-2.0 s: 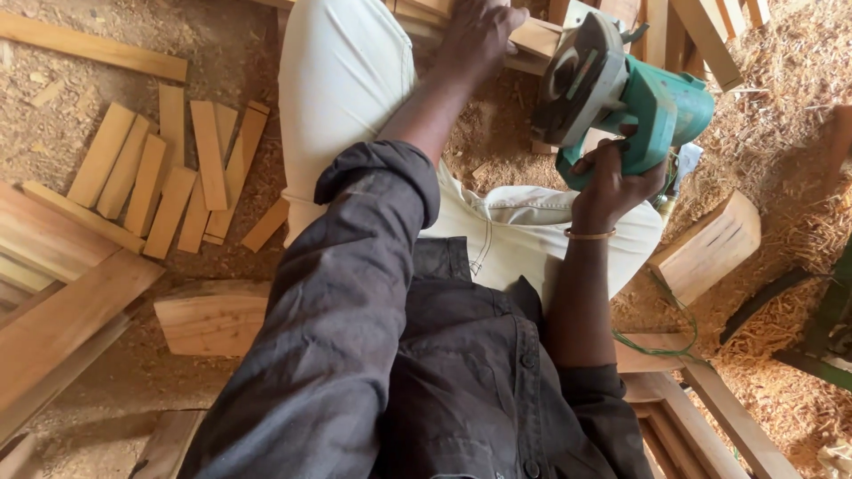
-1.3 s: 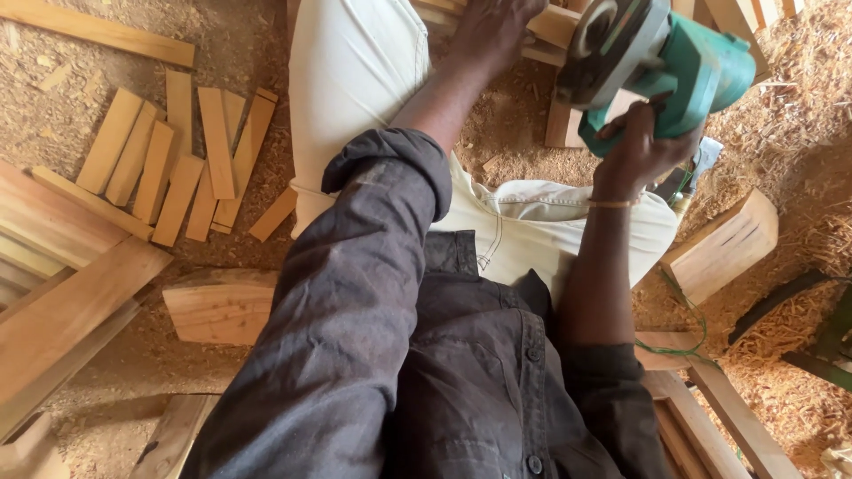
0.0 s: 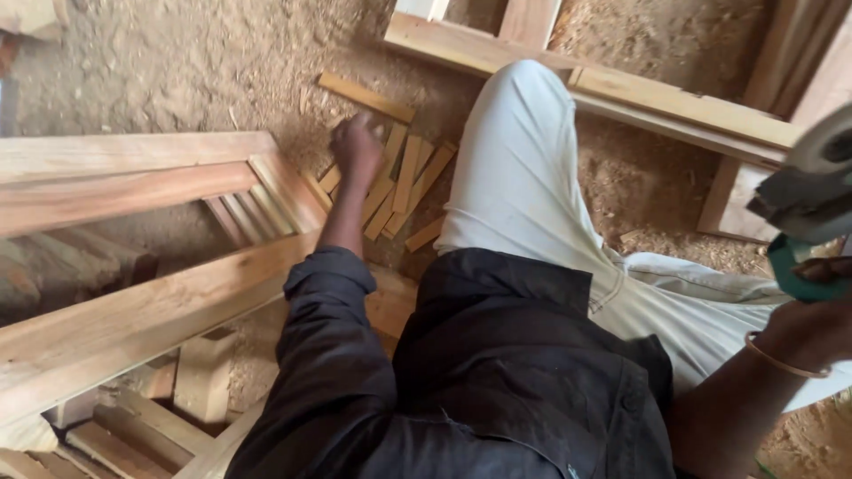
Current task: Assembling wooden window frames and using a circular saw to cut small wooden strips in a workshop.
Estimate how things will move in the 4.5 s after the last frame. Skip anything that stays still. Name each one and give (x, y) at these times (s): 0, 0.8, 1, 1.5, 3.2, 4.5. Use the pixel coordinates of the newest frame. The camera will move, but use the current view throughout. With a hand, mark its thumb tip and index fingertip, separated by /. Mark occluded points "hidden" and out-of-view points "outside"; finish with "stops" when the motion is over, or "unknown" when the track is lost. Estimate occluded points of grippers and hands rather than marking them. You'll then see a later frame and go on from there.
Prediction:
green circular saw: (812, 193) outside outside outside outside outside
long pale wooden strip: (365, 97) (440, 43) (523, 70) (750, 142) (733, 137) (696, 139)
left hand: (380, 133)/(373, 118) (416, 68)/(410, 33) (555, 13)/outside (725, 150)/(743, 116) (691, 127)/(729, 115) (685, 97)/(668, 82)
right hand: (847, 271)/(821, 281) outside (843, 289)/outside outside (834, 215)/outside outside

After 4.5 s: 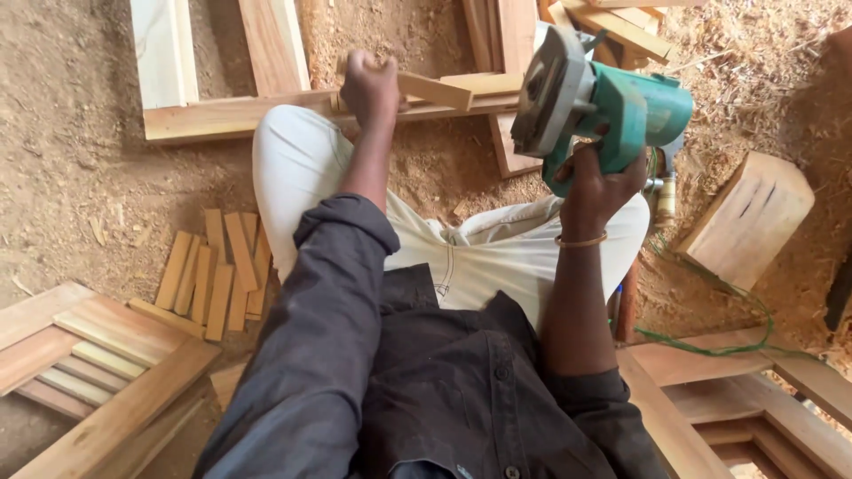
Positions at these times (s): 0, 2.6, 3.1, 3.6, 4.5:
green circular saw: (599, 109) (561, 82) (589, 62) (836, 173) (748, 187)
long pale wooden strip: (413, 84) hidden (427, 89) (504, 63) (487, 52)
right hand: (585, 145)/(601, 128) (558, 105)/(578, 86) (584, 76)/(595, 52) (842, 208)/outside (739, 249)/(740, 225)

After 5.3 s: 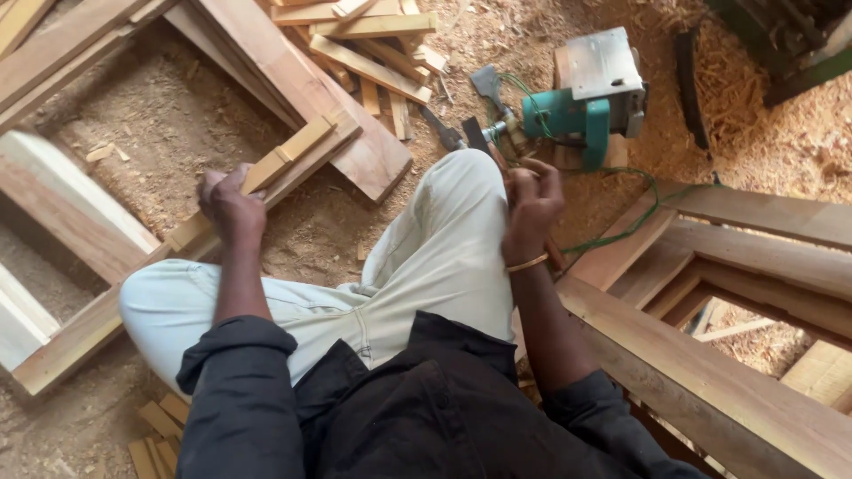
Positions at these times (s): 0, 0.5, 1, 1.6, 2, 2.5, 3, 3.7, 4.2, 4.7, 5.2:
long pale wooden strip: (264, 170) (132, 226) (286, 70) (262, 67) (262, 67) (262, 67) (262, 67) hidden hidden hidden hidden
short wooden strip: (165, 433) (165, 433) (165, 433) (165, 433) (165, 433) (165, 433) (165, 433) (165, 433) (150, 425) stops
left hand: (251, 182)/(247, 171) (251, 194)/(267, 178) (213, 280)/(204, 258) unknown
right hand: (527, 173)/(531, 162) (287, 223)/(267, 176) (377, 98)/(392, 75) (355, 160)/(355, 151) (360, 166)/(357, 160) (359, 166)/(357, 160) (360, 163)/(358, 155) (344, 152)/(341, 146) (353, 143)/(349, 137) (351, 145)/(348, 139) (278, 214)/(273, 213)

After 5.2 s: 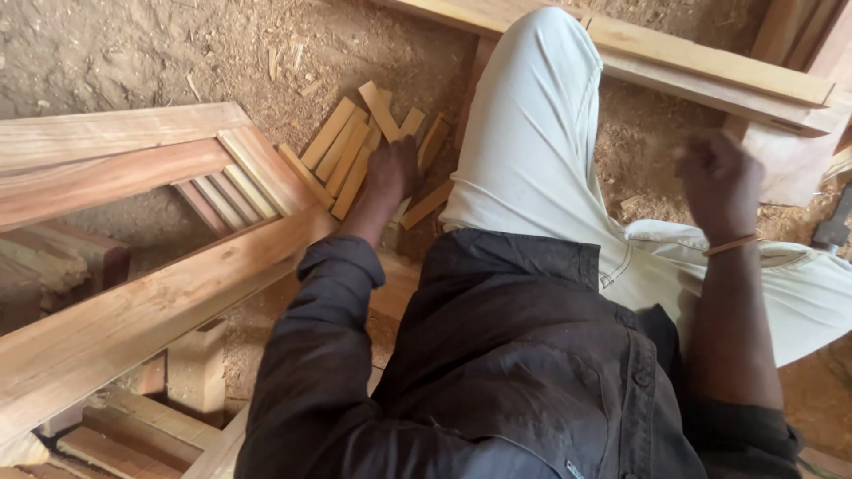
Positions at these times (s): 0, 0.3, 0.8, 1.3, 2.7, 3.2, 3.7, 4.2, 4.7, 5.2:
notched wooden strip: (431, 144) (496, 149) (786, 172) outside hidden hidden hidden hidden hidden outside
plain tan wooden strip: (410, 125) (410, 125) (410, 125) (410, 125) (410, 125) (410, 125) (422, 134) (430, 109) outside (847, 110)
short wooden strip: (381, 112) (381, 112) (381, 112) (381, 112) (352, 110) (427, 168) (443, 208) stops
left hand: (419, 166)/(409, 154) (426, 172)/(413, 152) (584, 135)/(587, 97) (417, 219)/(426, 192) (349, 108)/(342, 90) (425, 190)/(410, 166) (399, 167)/(394, 153) (385, 105)/(381, 96) (776, 86)/(822, 72) (756, 116)/(775, 91)
right hand: (691, 152)/(689, 145) (721, 170)/(723, 162) (722, 222)/(752, 156) outside (797, 204)/(798, 190) unknown

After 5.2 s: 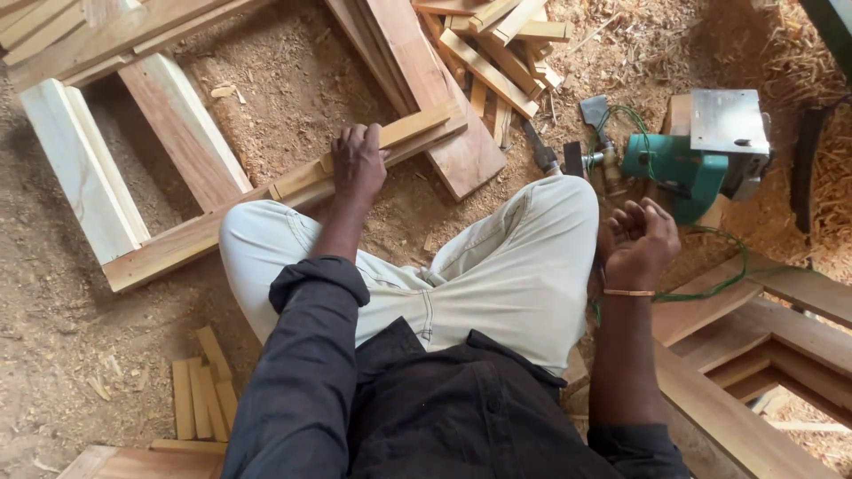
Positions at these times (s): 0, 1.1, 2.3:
green circular saw: (699, 153) (696, 155) (443, 159)
plain tan wooden strip: (386, 136) (358, 145) (333, 175)
left hand: (386, 149)/(375, 132) (374, 148)/(372, 132) (366, 155)/(381, 157)
right hand: (649, 208)/(646, 199) (717, 188)/(716, 183) (464, 189)/(468, 179)

